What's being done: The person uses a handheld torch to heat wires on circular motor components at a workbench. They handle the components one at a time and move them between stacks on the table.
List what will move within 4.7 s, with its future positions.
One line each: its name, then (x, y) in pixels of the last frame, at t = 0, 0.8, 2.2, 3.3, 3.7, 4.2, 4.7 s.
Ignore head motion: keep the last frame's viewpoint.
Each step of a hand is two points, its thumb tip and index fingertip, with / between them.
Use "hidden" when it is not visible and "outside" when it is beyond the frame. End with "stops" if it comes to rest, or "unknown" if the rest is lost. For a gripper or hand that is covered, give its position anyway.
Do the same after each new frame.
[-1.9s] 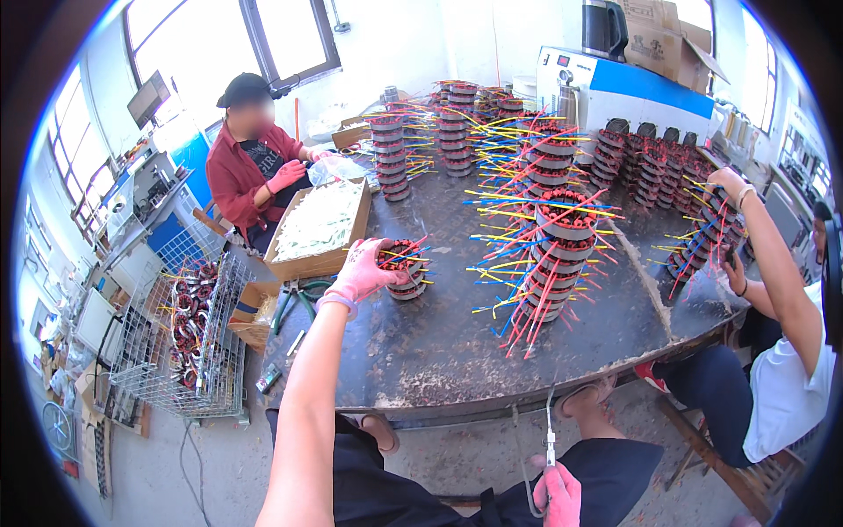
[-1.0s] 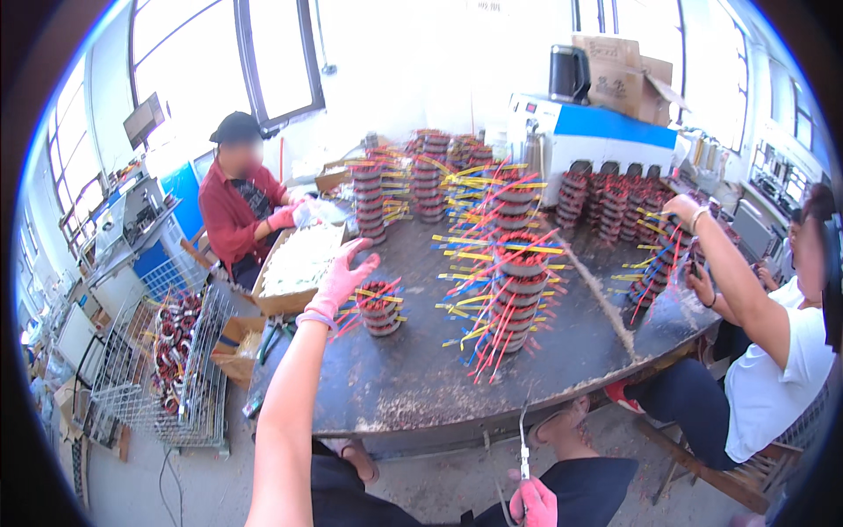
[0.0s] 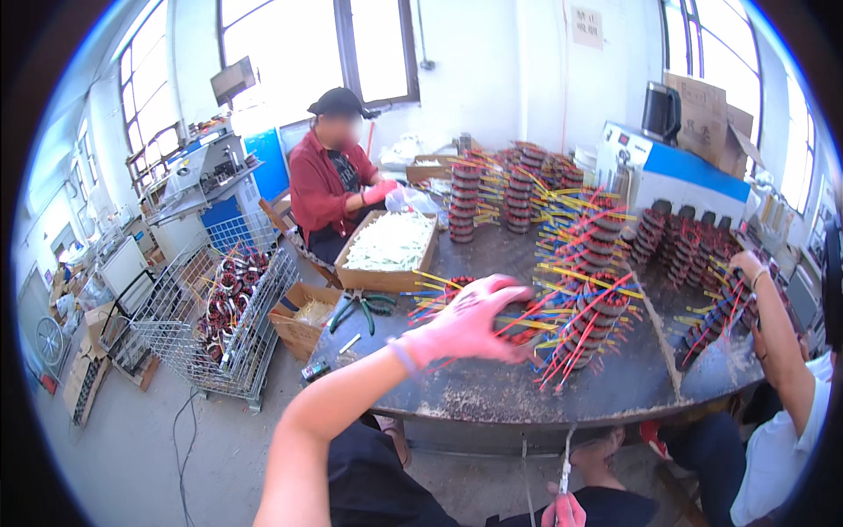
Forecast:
handheld gas torch: (565, 477) (481, 482) (476, 479) stops
round motor stator with colored wires: (516, 329) (437, 389) stops
left hand: (516, 358)/(527, 294) (432, 416)/(444, 370) stops
right hand: (560, 492)/(549, 512) (482, 496)/(470, 494) (476, 492)/(464, 491) stops

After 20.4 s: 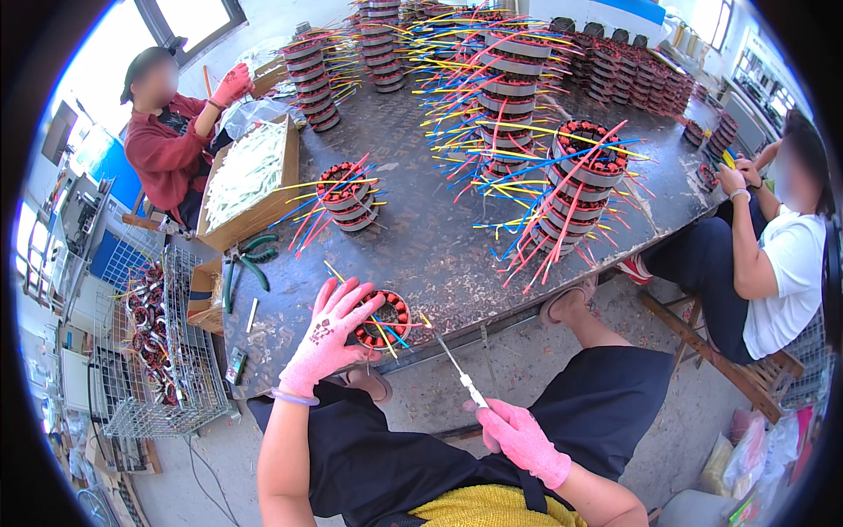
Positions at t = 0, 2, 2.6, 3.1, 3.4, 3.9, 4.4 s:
handheld gas torch: (474, 391) (499, 392) (532, 388) (528, 384) (530, 382) (527, 382) (507, 384)
round motor stator with colored wires: hidden (370, 338) (285, 358) (317, 164) (330, 166) (321, 168) (343, 175)
right hand: (481, 412)/(464, 408) (503, 412)/(484, 406) (544, 409)/(542, 433) (537, 406)/(533, 430) (539, 405)/(536, 429) (535, 406)/(532, 429) (513, 406)/(487, 393)

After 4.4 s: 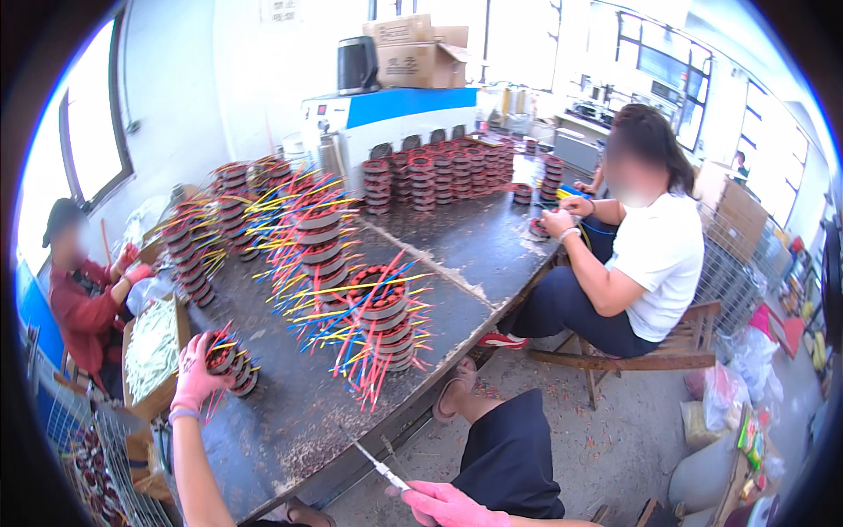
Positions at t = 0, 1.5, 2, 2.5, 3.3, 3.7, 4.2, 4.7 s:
handheld gas torch: (394, 480) (417, 468) (447, 457) (453, 460) (453, 460) (448, 461) (452, 465) (451, 469)
left hand: (228, 384)/(207, 331) (216, 413)/(182, 376) (265, 456)/(231, 423) (274, 453)/(240, 430) (290, 464)/(253, 433) (286, 468)/(251, 437) (291, 467)/(260, 438) (292, 467)/(263, 441)
right hand: (403, 494)/(384, 491) (428, 489)/(408, 493) (460, 480)/(435, 483) (465, 482)/(437, 483) stops

